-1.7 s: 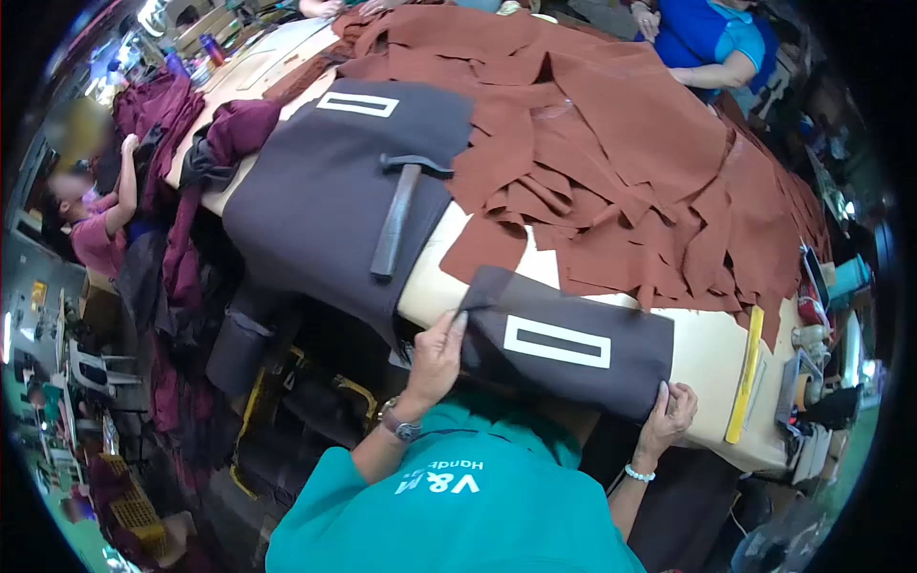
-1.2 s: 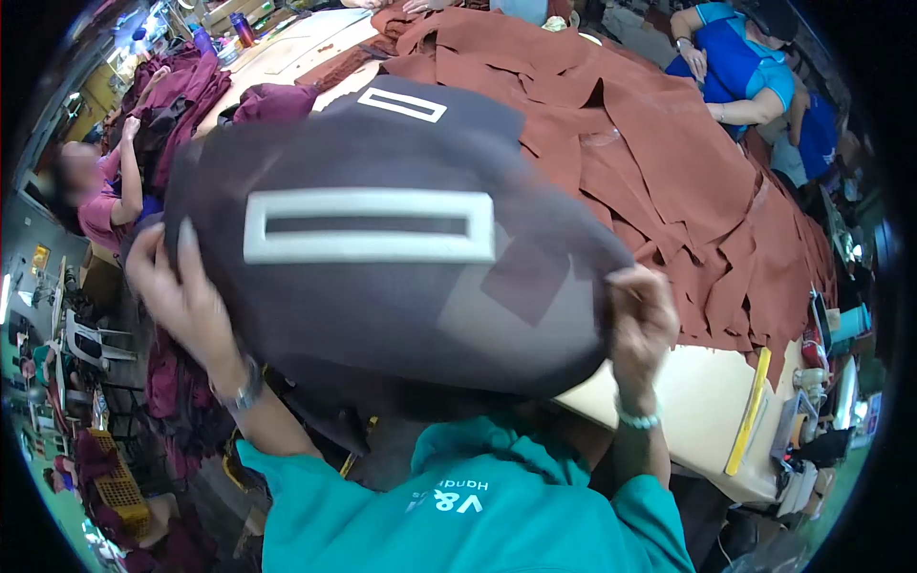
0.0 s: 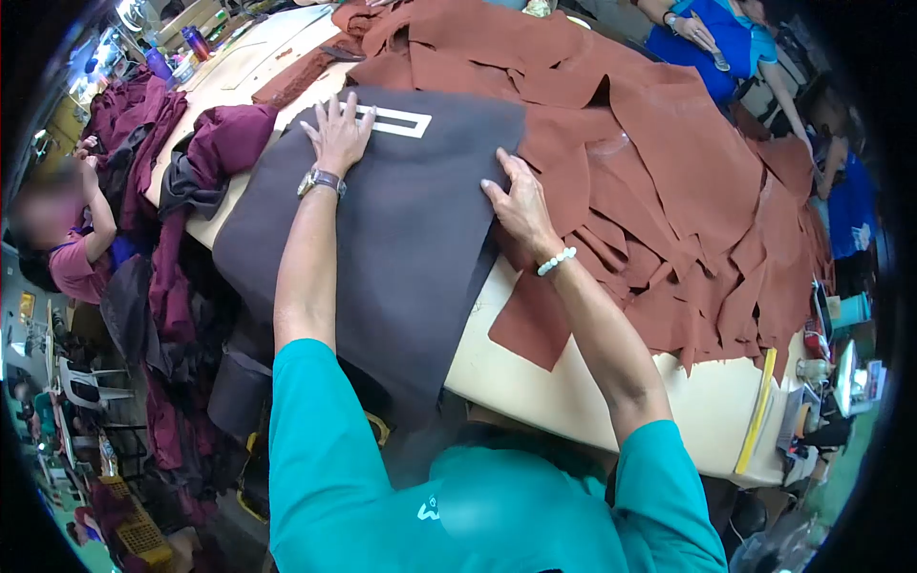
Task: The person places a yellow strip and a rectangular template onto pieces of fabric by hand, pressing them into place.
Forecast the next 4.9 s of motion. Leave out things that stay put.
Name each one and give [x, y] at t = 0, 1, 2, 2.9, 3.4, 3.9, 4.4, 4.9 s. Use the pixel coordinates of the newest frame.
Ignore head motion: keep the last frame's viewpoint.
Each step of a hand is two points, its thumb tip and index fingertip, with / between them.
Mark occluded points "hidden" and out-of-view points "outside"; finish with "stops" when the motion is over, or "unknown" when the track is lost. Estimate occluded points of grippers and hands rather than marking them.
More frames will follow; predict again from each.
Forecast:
dark fabric panel with white rectangular frame: [375, 236] [390, 247] [451, 249] stops
hammer: hidden [535, 297] [438, 282] stops
plain dark fabric panel: [695, 532] [695, 532] [695, 532] [698, 530] [679, 529] [676, 533] [697, 543] [739, 494]
left hand: [373, 114]/[352, 93] [436, 147]/[387, 106] [407, 144]/[384, 104] [675, 364]/[715, 327] [643, 432]/[679, 400] [642, 436]/[668, 404] [644, 437]/[669, 408] [738, 458]/[773, 394]
right hand: [490, 183]/[505, 150] [586, 251]/[581, 239] [659, 401]/[687, 385] [703, 571]/outside outside outside outside [853, 380]/[848, 375]

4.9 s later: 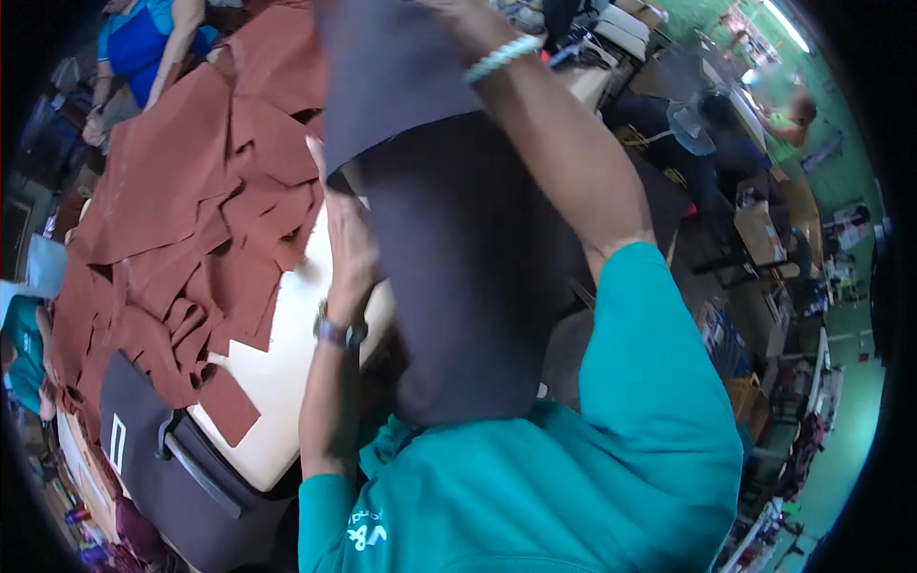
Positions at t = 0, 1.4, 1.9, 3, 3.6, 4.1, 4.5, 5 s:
plain dark fabric panel: [451, 229] [289, 301] [327, 292] [352, 287] [351, 326] stops
yellow strip: [454, 113] [454, 113] [454, 113] [445, 106] [432, 49] [347, 300] [335, 325] [322, 304]
left hand: [413, 208]/[322, 146] [407, 378]/[364, 346] [383, 327]/[341, 290] [397, 344]/[351, 311] [397, 339]/[352, 305] [359, 369]/[317, 350] [326, 396]/[285, 387] [300, 385]/[274, 376]
right hand: outside [393, 251]/[386, 214] [417, 262]/[413, 224] [506, 118]/[527, 100] [566, 56]/[576, 33] [402, 221]/[403, 196] [406, 234]/[403, 215] [399, 245]/[388, 223]

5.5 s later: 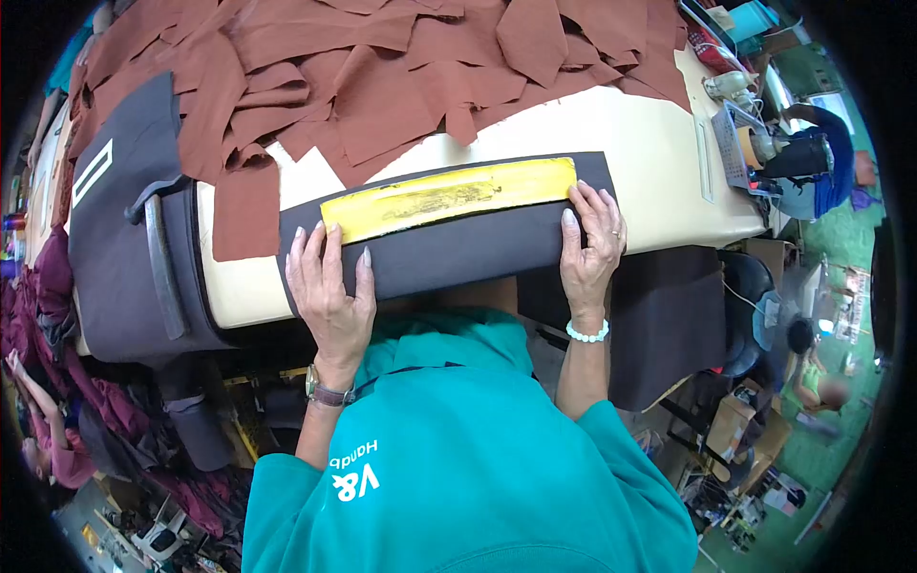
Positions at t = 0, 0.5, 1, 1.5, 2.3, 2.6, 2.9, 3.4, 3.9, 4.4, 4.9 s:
yellow strip: [450, 195] [434, 194] [441, 192] [455, 189] [450, 189] [446, 189] [438, 192] [437, 192] [467, 186] [459, 187] [450, 186]
white rectangular frame template: [704, 158] [704, 158] [704, 158] [704, 158] [704, 158] [704, 158] [704, 158] [704, 158] [704, 158] [718, 157] [475, 212]
left hand: [363, 258]/[335, 225] [361, 261]/[334, 224] [361, 259]/[334, 223] [362, 260]/[344, 225] [360, 258]/[345, 225] [361, 259]/[345, 225] [363, 262]/[344, 227] [361, 262]/[342, 225] [377, 249]/[378, 206] [376, 246]/[378, 206] [352, 216]/[355, 163]
right hand: [566, 214]/[572, 190] [564, 214]/[569, 186] [564, 214]/[570, 188] [562, 215]/[571, 187] [564, 214]/[573, 186] [564, 214]/[574, 185] [564, 213]/[574, 184] [564, 213]/[574, 185] [608, 183]/[618, 161] [724, 200]/[728, 188] [551, 213]/[558, 165]

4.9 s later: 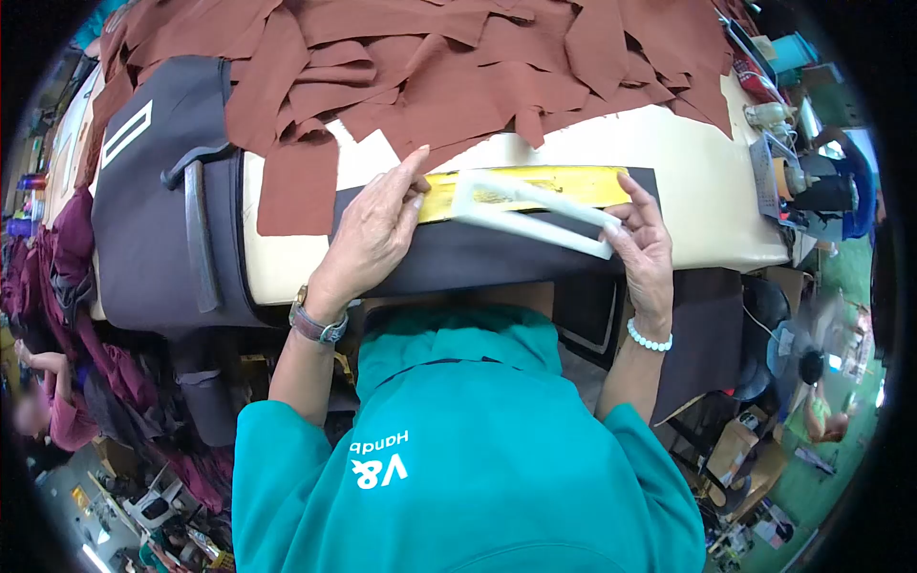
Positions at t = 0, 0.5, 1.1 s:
white rectangular frame template: [534, 213] [522, 236] [522, 234]
left hand: [417, 203]/[427, 151] [440, 238]/[425, 147] [442, 237]/[431, 149]
right hand: [609, 223]/[618, 178] [587, 215]/[594, 174] [601, 232]/[624, 199]

